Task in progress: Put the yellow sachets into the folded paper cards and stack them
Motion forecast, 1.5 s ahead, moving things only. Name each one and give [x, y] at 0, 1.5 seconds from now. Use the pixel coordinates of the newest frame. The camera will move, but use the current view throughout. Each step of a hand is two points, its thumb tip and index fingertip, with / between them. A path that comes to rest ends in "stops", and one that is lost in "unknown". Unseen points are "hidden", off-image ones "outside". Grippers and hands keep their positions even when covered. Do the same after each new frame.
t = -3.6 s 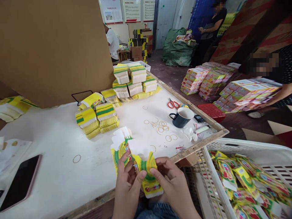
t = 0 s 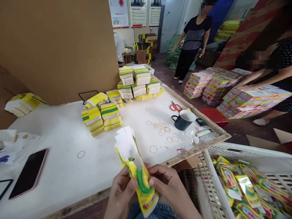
yellow and green paper carton: [141, 179] [156, 187]
left hand: [137, 179]/[141, 167] [152, 189]/[155, 167]
right hand: [146, 179]/[146, 178] [157, 177]/[152, 164]

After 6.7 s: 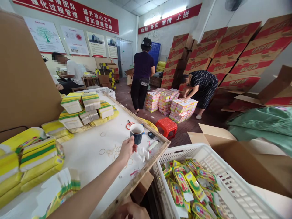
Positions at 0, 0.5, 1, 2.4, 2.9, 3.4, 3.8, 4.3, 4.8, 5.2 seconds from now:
dark blue mug: [136, 134] [144, 134] [142, 136] stops
yellow and green paper carton: [50, 204] [50, 204] outside outside outside outside hidden outside outside outside
left hand: [137, 136]/[138, 140] [145, 140]/[143, 137] outside/[64, 217] outside outside outside outside outside/[70, 205] outside/[78, 215] outside/[89, 210]

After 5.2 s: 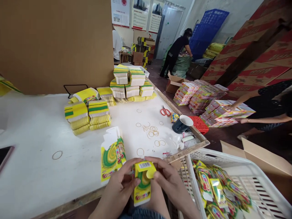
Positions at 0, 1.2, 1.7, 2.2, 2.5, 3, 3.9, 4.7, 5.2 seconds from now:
yellow and green paper carton: [109, 158] [110, 159] [123, 177] [131, 178] [138, 177] [142, 191] [139, 189] hidden hidden
yellow and green paper carton: hidden hidden [112, 153] [112, 153] [112, 153] [112, 153] [112, 153] [112, 155] [122, 152]
left hand: [140, 178]/[142, 162] [108, 163]/[103, 162] [118, 178]/[115, 192] unknown
right hand: [150, 171]/[145, 162] [197, 168]/[200, 161] [126, 176]/[124, 162] [142, 170]/[140, 162] [146, 166]/[145, 161] [147, 172]/[145, 183] [144, 177]/[141, 164] [196, 167]/[196, 159] [126, 164]/[124, 160]

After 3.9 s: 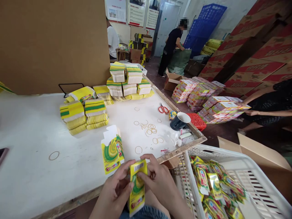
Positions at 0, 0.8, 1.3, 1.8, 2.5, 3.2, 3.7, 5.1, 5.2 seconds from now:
yellow and green paper carton: [110, 152] [111, 154] [119, 150] [115, 156] [126, 165] [131, 185] [132, 183] hidden hidden
yellow and green paper carton: hidden hidden hidden hidden [105, 151] [105, 151] [105, 151] [112, 175] [113, 184]
left hand: [135, 180]/[137, 162] [108, 160]/[104, 159] unknown
right hand: [142, 174]/[139, 161] [193, 163]/[194, 155] [124, 162]/[121, 158] [120, 162]/[118, 146] [132, 156]/[131, 157] [142, 160]/[136, 150] [134, 169]/[134, 157] [121, 167]/[120, 157] [123, 169]/[123, 163]

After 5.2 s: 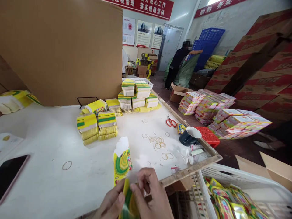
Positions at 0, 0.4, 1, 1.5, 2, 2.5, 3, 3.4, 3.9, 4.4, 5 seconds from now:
yellow and green paper carton: [129, 200] [135, 200] [137, 198] [140, 187] [143, 197] [142, 207] [151, 211] hidden hidden hidden hidden
yellow and green paper carton: [121, 163] [121, 163] [121, 163] [121, 163] [121, 163] [121, 163] [121, 163] [120, 167] [130, 188] [132, 191] [143, 208]
right hand: [136, 184]/[136, 178] [143, 182]/[139, 173] [144, 187]/[142, 178] [150, 185]/[147, 171] [152, 186]/[147, 176] [147, 194]/[142, 181] [159, 186]/[156, 188] [187, 181]/[188, 174] [131, 182]/[129, 171] [142, 181]/[141, 177] [150, 180]/[146, 170]

